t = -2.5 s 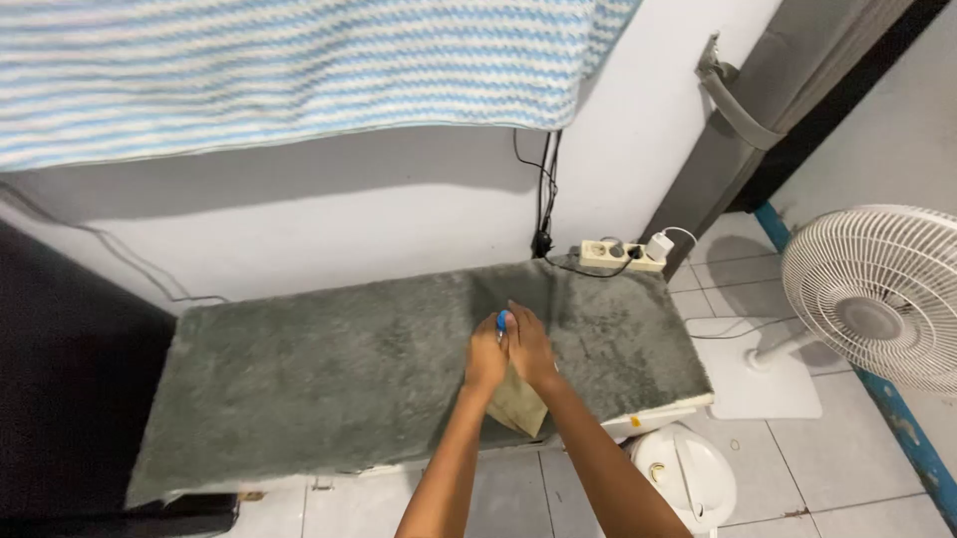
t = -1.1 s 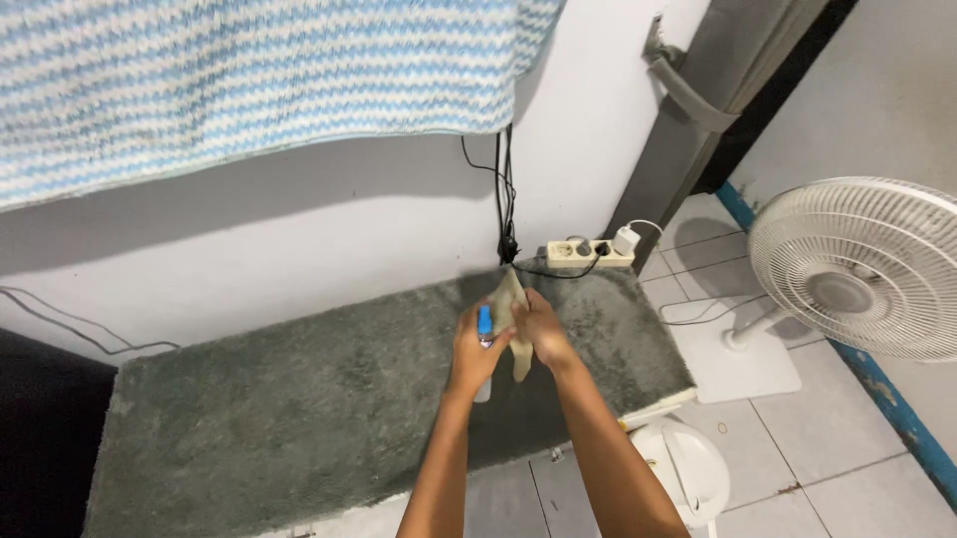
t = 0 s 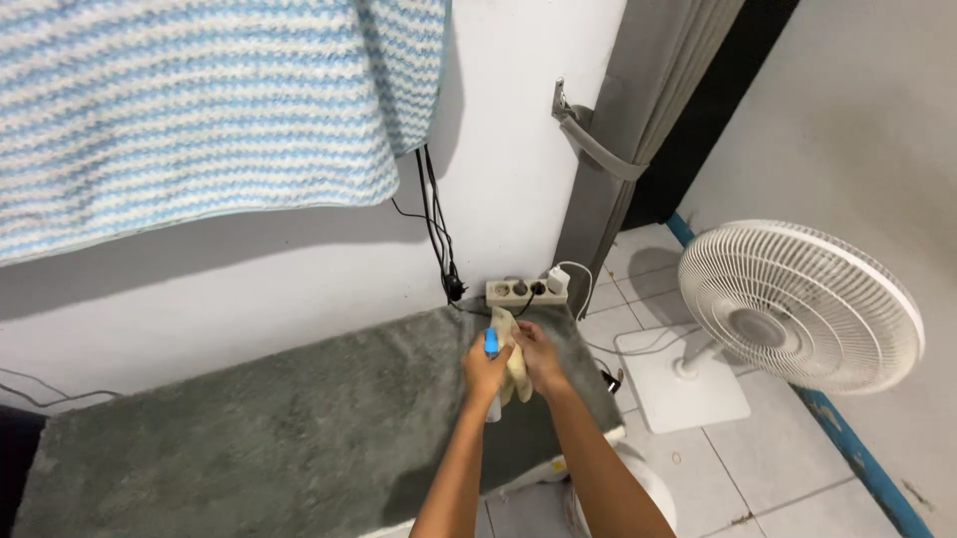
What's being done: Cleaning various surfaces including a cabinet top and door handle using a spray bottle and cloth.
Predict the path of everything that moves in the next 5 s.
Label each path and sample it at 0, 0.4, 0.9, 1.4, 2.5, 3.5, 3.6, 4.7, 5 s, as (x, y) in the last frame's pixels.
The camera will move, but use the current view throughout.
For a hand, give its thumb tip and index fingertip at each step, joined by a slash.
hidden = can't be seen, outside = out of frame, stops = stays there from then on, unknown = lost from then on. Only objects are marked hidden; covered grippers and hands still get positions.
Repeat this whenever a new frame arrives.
small clear spray bottle with blue nozzle: (492, 375) (496, 339) (491, 327) (489, 325) (487, 327) (486, 325) (492, 332) (468, 388) (417, 418)
pale yellow cleaning cloth: (513, 360) (512, 328) (506, 321) (505, 320) (509, 328) (504, 316) (509, 322) (480, 356) (439, 364)
grey furry mat: (329, 441) (329, 441) (329, 441) (329, 441) (329, 441) (329, 441) (373, 390) (313, 434) (270, 456)
left hand: (512, 343)/(496, 335) (511, 312)/(496, 303) (503, 303)/(495, 299) (502, 299)/(492, 296) (504, 303)/(494, 298) (500, 300)/(489, 297) (508, 306)/(498, 302) (473, 350)/(473, 358) (415, 371)/(421, 381)
right hand: (515, 327)/(510, 323) (521, 305)/(521, 306) (513, 295)/(514, 300) (517, 285)/(510, 288) (512, 300)/(506, 294) (516, 283)/(503, 286) (519, 295)/(515, 295) (482, 340)/(475, 348) (451, 338)/(438, 343)

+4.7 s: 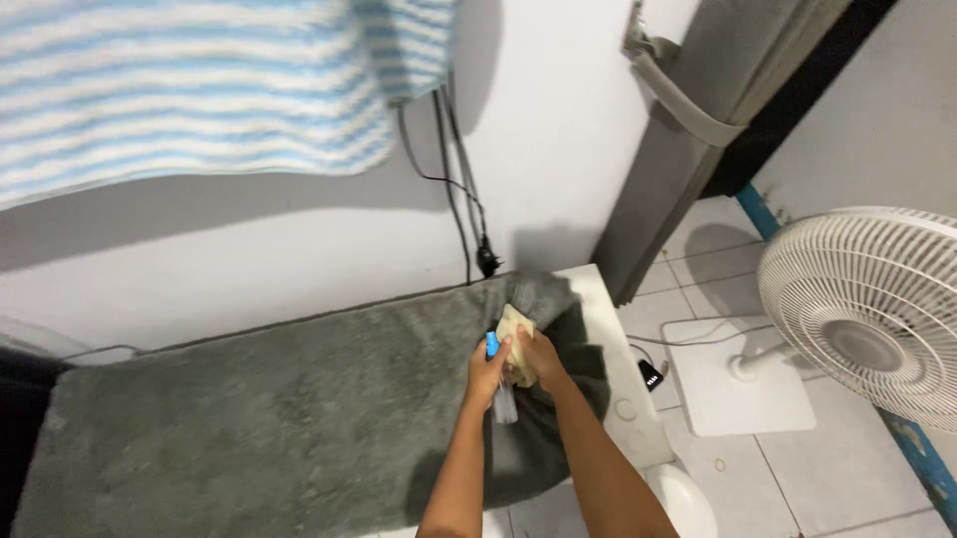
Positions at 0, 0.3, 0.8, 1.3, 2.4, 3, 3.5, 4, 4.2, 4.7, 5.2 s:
small clear spray bottle with blue nozzle: (499, 381) (436, 410) (338, 421) (214, 465) (44, 505) outside outside (31, 490) (110, 465) (153, 448) (151, 459)
pale yellow cleaning cloth: (516, 344) (462, 354) (349, 380) (287, 395) (21, 409) outside outside (100, 456) (143, 452) (188, 463) (206, 467)
grey furry mat: (321, 418) (256, 449) (153, 485) (46, 525) outside outside outside outside outside stops
left hand: (509, 338)/(508, 346) (440, 356)/(446, 366) (336, 371)/(351, 365) (224, 406)/(219, 407) (41, 446)/(85, 425) outside outside (63, 428)/(31, 433) (140, 426)/(136, 411) (198, 430)/(190, 427) (203, 446)/(187, 423)
right hand: (520, 325)/(510, 332) (485, 323)/(468, 326) (397, 328)/(375, 338) (327, 332)/(332, 351) (112, 391)/(103, 399) (21, 391)/(46, 392) outside (182, 408)/(199, 400) (210, 424)/(234, 407) (245, 426)/(260, 408) (228, 404)/(242, 381)

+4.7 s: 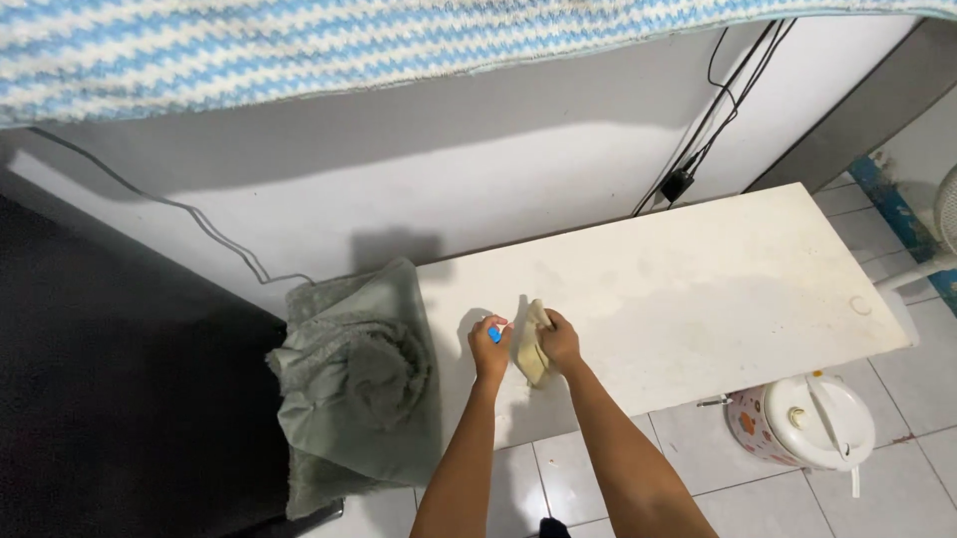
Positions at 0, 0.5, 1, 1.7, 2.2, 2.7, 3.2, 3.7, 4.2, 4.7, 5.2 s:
small clear spray bottle with blue nozzle: (496, 335) (504, 342) (515, 354) stops
grey furry mat: (362, 381) (362, 381) (362, 381) (374, 366) (331, 374) (273, 507) outside outside outside outside outside
left hand: (512, 324)/(505, 322) (527, 335)/(507, 317) (398, 336)/(387, 327) (372, 372)/(340, 357) (317, 357)/(285, 348) (231, 490)/(179, 504) outside outside outside outside outside
right hand: (537, 323)/(540, 309) (529, 302)/(533, 283) (435, 311)/(438, 282) (382, 359)/(404, 327) (346, 351)/(348, 325) (276, 439)/(251, 419) outside outside outside outside outside

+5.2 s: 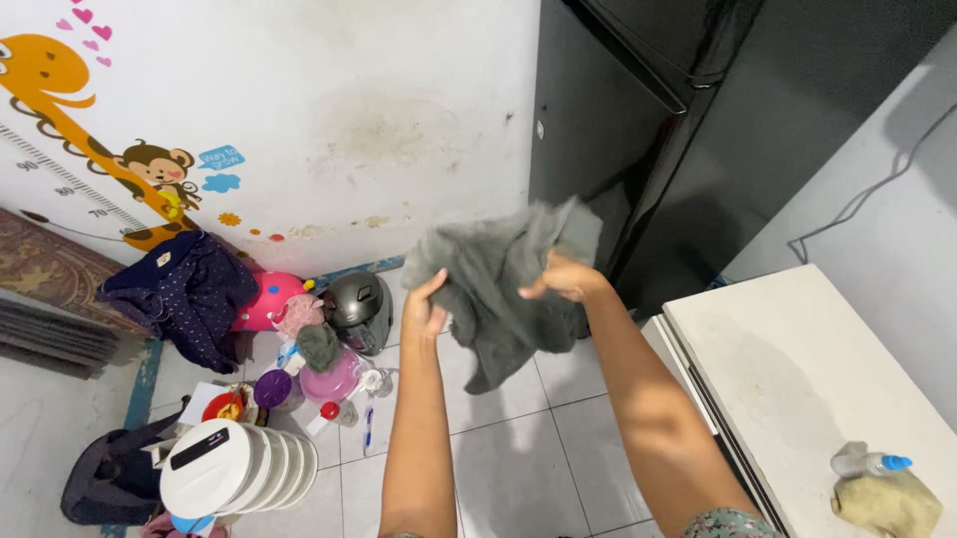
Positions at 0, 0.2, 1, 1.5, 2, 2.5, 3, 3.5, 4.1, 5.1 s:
grey furry mat: (498, 287) (497, 269) (476, 292) (495, 307) (468, 278) (460, 318) (471, 294) (478, 304) (448, 287) (374, 329)
left hand: (436, 268)/(446, 255) (423, 258)/(419, 241) (426, 262)/(417, 263) (427, 265)/(414, 257) (394, 254)/(384, 255) (376, 251)/(381, 279) (363, 240)/(349, 251) (385, 264)/(379, 266) (301, 273)/(299, 283) (141, 383)/(119, 373)
right hand: (525, 271)/(560, 244) (563, 195)/(562, 173) (541, 184)/(550, 155) (521, 257)/(506, 233) (521, 208)/(525, 185) (512, 220)/(501, 203) (536, 177)/(533, 166) (541, 229)/(525, 217) (564, 199)/(556, 193) (510, 170)/(512, 155)

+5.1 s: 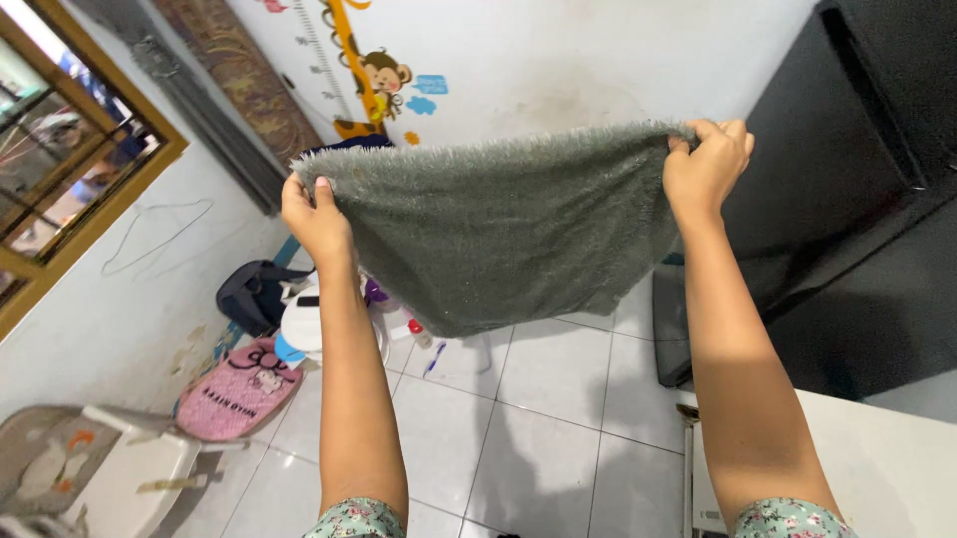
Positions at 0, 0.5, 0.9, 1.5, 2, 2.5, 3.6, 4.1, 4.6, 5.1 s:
grey furry mat: (490, 224) (481, 251) (468, 292) (417, 445) outside outside outside outside outside outside
left hand: (322, 177)/(313, 163) (286, 234)/(275, 222) (324, 273)/(204, 308) (255, 479)/outside outside outside unknown
right hand: (676, 141)/(687, 126) (651, 142)/(661, 130) (584, 166)/(578, 149) (431, 308)/(426, 287) outside outside outside outside outside outside

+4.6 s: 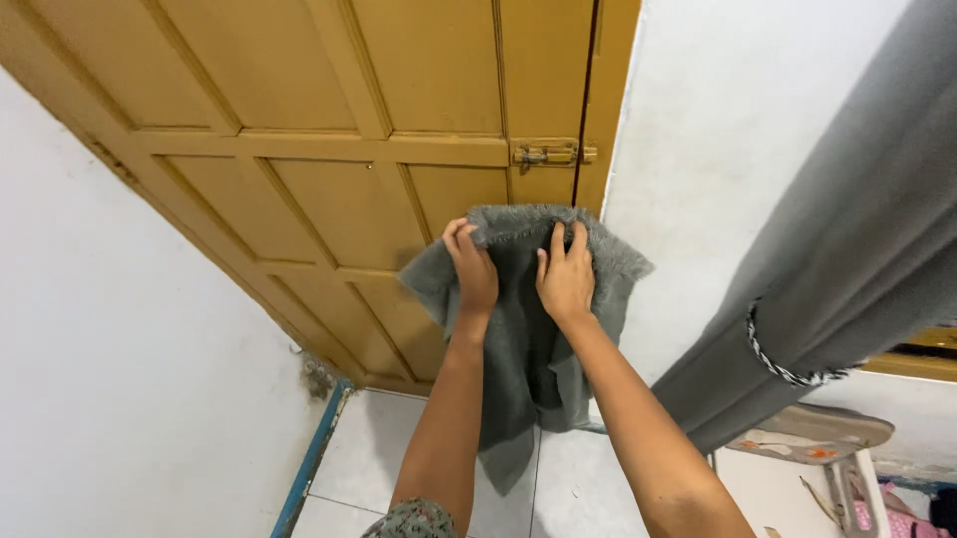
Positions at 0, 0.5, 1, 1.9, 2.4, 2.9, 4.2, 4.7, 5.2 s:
grey furry mat: (522, 321) (536, 289) (511, 275) (524, 303) hidden hidden hidden hidden hidden
left hand: (473, 245)/(473, 226) (509, 217)/(504, 218) (497, 219)/(497, 219) (296, 391)/(284, 382) outside unknown
right hand: (542, 251)/(560, 224) (572, 256)/(575, 259) (542, 234)/(538, 216) (354, 363)/(337, 331) outside outside unknown

